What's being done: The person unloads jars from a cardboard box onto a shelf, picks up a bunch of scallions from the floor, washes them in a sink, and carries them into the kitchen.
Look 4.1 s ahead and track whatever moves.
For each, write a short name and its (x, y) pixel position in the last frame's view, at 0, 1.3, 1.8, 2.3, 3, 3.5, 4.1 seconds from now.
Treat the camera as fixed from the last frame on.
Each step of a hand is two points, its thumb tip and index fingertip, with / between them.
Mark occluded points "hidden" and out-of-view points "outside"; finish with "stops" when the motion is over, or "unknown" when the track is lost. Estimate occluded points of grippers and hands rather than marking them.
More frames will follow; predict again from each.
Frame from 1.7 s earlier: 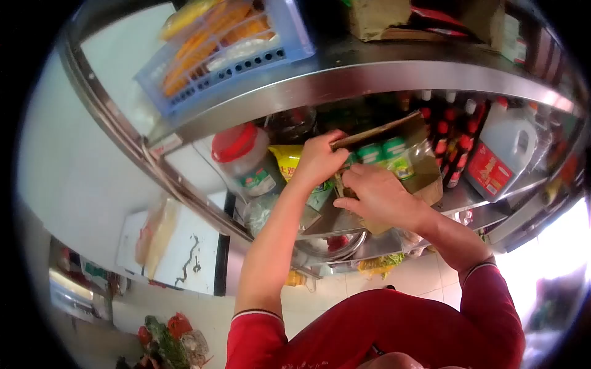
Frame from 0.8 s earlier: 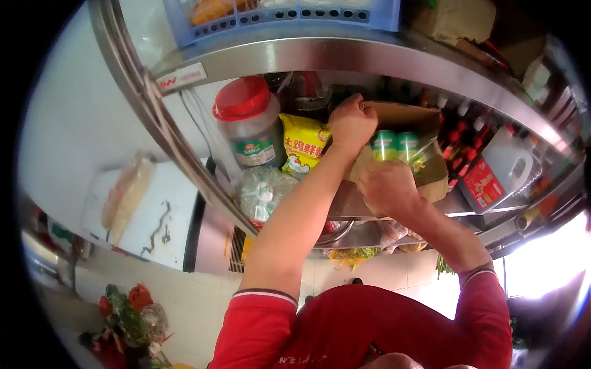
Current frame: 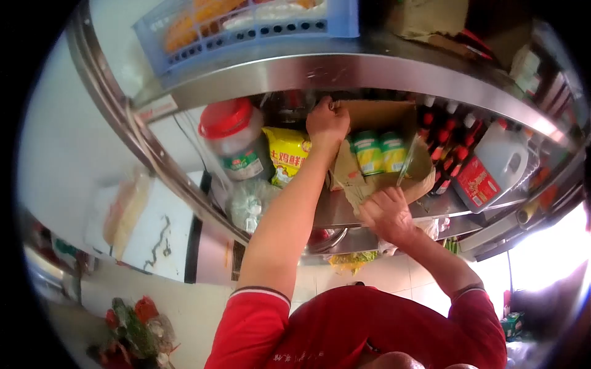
open cardboard box: (380, 157) (395, 200) (393, 207) (384, 220) (378, 192) (364, 194) (359, 210)
green and yellow can: hidden hidden (381, 206) (438, 169) hidden hidden hidden
left hand: (337, 106)/(332, 108) (373, 181)/(367, 180) (370, 185)/(370, 178) (350, 187)/(352, 183) (329, 146)/(327, 144) (331, 143)/(331, 142) (329, 159)/(327, 157)
right hand: (368, 214)/(369, 211) (388, 210)/(388, 199) (376, 215)/(383, 190) (454, 187)/(487, 156) (367, 104)/(365, 88) (351, 189)/(340, 166) (333, 205)/(330, 166)

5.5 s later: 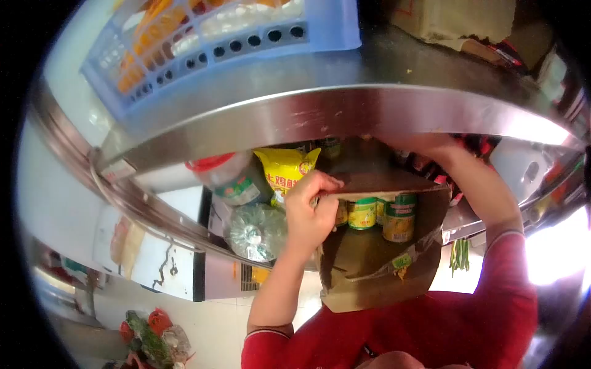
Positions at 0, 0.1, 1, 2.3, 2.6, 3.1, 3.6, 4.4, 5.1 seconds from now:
open cardboard box: (383, 240) (381, 240) (363, 263) (383, 280) (388, 253) (394, 239) (391, 239) (379, 264) (385, 264)
green and yellow can: (399, 219) (399, 219) hidden (392, 260) (386, 172) hidden hidden hidden hidden
green and yellow can: (362, 212) (362, 212) (362, 212) (362, 212) (362, 212) (362, 212) (362, 212) (361, 228) (380, 263)
left hand: (329, 195)/(334, 189) (327, 190)/(333, 185) (335, 238)/(336, 233) (333, 191)/(333, 188) (337, 210)/(336, 204) (341, 217)/(341, 212) (334, 190)/(336, 187) (334, 211)/(337, 206) (348, 250)/(349, 247)
right hand: (372, 132)/(368, 120) (405, 151)/(398, 134) (368, 259)/(357, 243) (440, 298)/(452, 248) (418, 205)/(414, 181) (364, 136)/(359, 120) (445, 238)/(430, 223) (379, 241)/(367, 212) (368, 247)/(365, 236)

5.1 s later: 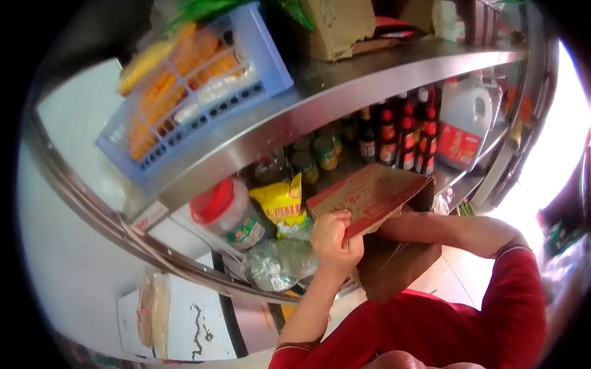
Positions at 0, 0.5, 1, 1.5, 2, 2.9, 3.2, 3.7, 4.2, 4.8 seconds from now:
open cardboard box: (380, 226) (377, 210) (387, 218) (384, 213) (389, 216) (398, 219) (384, 225) (376, 222) (369, 219) (371, 213)
green and yellow can: (370, 218) (399, 221) (348, 141) hidden hidden hidden hidden hidden hidden hidden
green and yellow can: (375, 191) (375, 191) (375, 191) (375, 191) (368, 202) (358, 218) (389, 212) (356, 138) hidden hidden
left hand: (347, 228)/(347, 225) (338, 216)/(335, 211) (339, 221)/(338, 215) (325, 198)/(325, 193) (362, 216)/(359, 211) (344, 208)/(344, 204) (331, 205)/(328, 201) (336, 213)/(331, 208) (325, 205)/(322, 202) (325, 185)/(320, 188)
right hand: (369, 231)/(362, 224) (426, 242)/(401, 184) (365, 145)/(341, 135) (385, 139)/(372, 129) (385, 200)/(373, 199) (372, 228)/(360, 217) (417, 236)/(400, 200) (370, 147)/(353, 117) (325, 120)/(317, 109) (395, 221)/(373, 211)

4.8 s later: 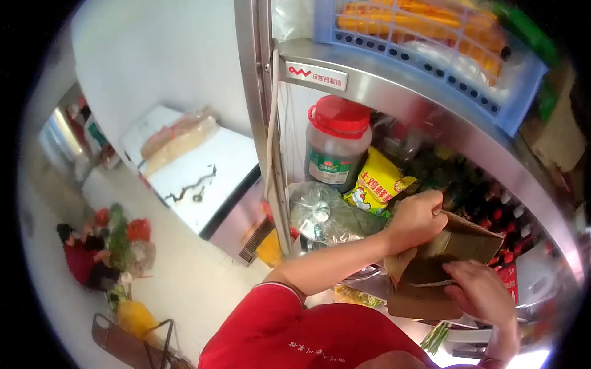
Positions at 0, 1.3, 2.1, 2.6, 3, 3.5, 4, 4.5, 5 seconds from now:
open cardboard box: (441, 266) (441, 261) (433, 272) (437, 275) (435, 274) (384, 295) (318, 350) outside outside
left hand: (438, 212)/(433, 210) (428, 207)/(424, 204) (410, 237)/(412, 232) (416, 230)/(419, 228) (404, 224)/(411, 221) (336, 281)/(341, 269) (274, 343)/(279, 336) (222, 368)/(229, 365) outside
right hand: (452, 290)/(450, 267) (447, 291)/(481, 259) (461, 168)/(463, 153) (471, 177)/(473, 163) (474, 275)/(475, 265) (424, 335)/(444, 309) (359, 368)/(370, 344) outside/(309, 359) outside

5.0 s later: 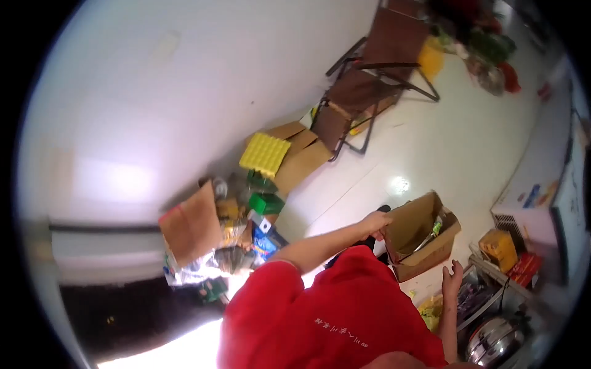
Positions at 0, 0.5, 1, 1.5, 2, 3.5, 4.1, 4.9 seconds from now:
open cardboard box: (420, 235) (242, 147) (242, 147) (242, 147) hidden hidden hidden hidden
left hand: (392, 220)/(391, 225) (246, 204)/(252, 199) (340, 221)/(338, 221) (353, 159)/(352, 162) (430, 125)/(429, 128) (513, 77)/(511, 77) (523, 36)/(523, 38) (530, 40)/(529, 43)
right hand: (447, 266)/(455, 259) (409, 252)/(410, 248) (439, 241)/(440, 241) (456, 218)/(455, 220) (503, 190)/(502, 190) (560, 103)/(559, 105) (559, 70)/(559, 73) unknown

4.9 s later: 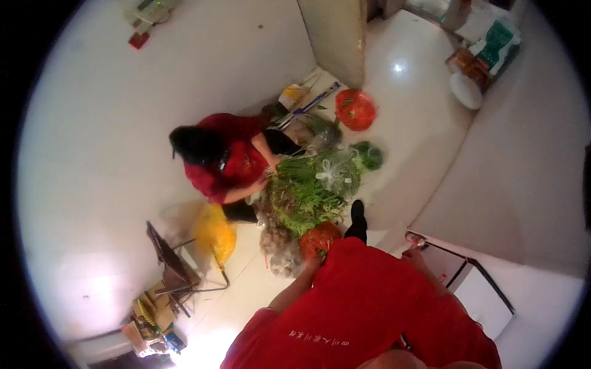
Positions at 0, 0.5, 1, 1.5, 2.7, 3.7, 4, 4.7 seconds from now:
left hand: (324, 256)/(325, 256) (325, 202)/(324, 202) (367, 210)/(367, 213) (351, 179)/(352, 180) (341, 120)/(339, 120) (346, 122)/(344, 120) (348, 126)/(347, 125) (347, 127)/(347, 128)
right hand: (402, 257)/(404, 254) (429, 198)/(431, 200) (435, 133)/(434, 135) (379, 113)/(380, 115) (321, 118)/(321, 118) (317, 120)/(317, 119) (317, 118)/(317, 118) (319, 108)/(318, 111)

